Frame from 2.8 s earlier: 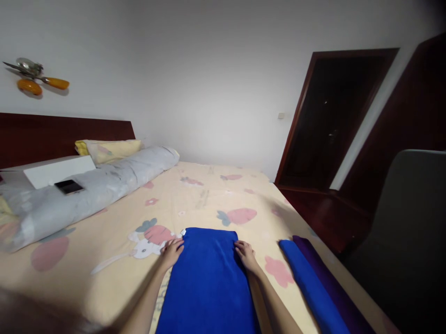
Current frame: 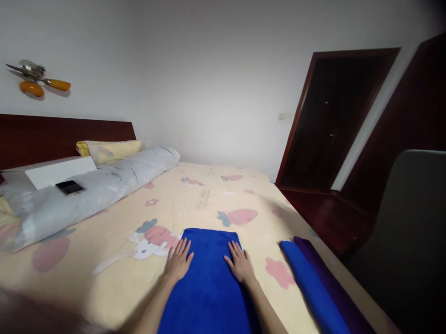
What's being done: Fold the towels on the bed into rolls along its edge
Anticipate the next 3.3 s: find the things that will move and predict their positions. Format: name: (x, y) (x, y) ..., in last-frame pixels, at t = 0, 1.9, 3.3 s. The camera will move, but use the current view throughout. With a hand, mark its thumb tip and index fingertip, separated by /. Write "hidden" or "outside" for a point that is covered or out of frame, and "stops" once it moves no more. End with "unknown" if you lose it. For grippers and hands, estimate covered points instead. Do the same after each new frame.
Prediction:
left hand: (192, 255)/(190, 242) (161, 316)/(169, 310) (163, 301)/(179, 292)

